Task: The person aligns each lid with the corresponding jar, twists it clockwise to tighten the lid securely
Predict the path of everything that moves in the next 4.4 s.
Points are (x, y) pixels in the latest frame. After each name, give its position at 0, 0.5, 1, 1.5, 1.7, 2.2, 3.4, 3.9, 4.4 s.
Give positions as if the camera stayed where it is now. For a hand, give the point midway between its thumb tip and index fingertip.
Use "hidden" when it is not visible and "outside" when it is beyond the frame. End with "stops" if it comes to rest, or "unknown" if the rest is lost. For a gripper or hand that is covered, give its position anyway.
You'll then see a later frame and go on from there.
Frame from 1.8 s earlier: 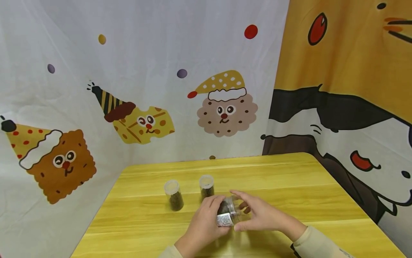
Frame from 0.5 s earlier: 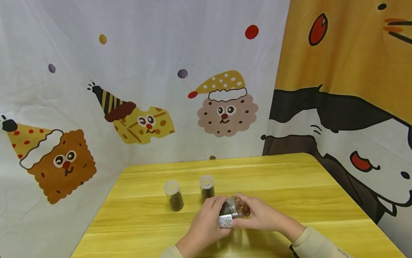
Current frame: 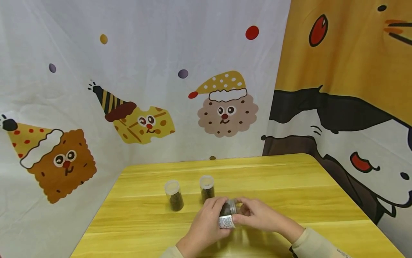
clear labeled jar with dark contents: (227, 214) (227, 213) (226, 213) (227, 213) (228, 214) (226, 213) (229, 212) (245, 193) hidden
clear round jar lid: (236, 210) (236, 209) (235, 210) (236, 209) (236, 210) (235, 210) (237, 206) (250, 186) hidden
right hand: (234, 210) (233, 211) (234, 210) (234, 211) (234, 210) (233, 211) (232, 205) (245, 187) unknown

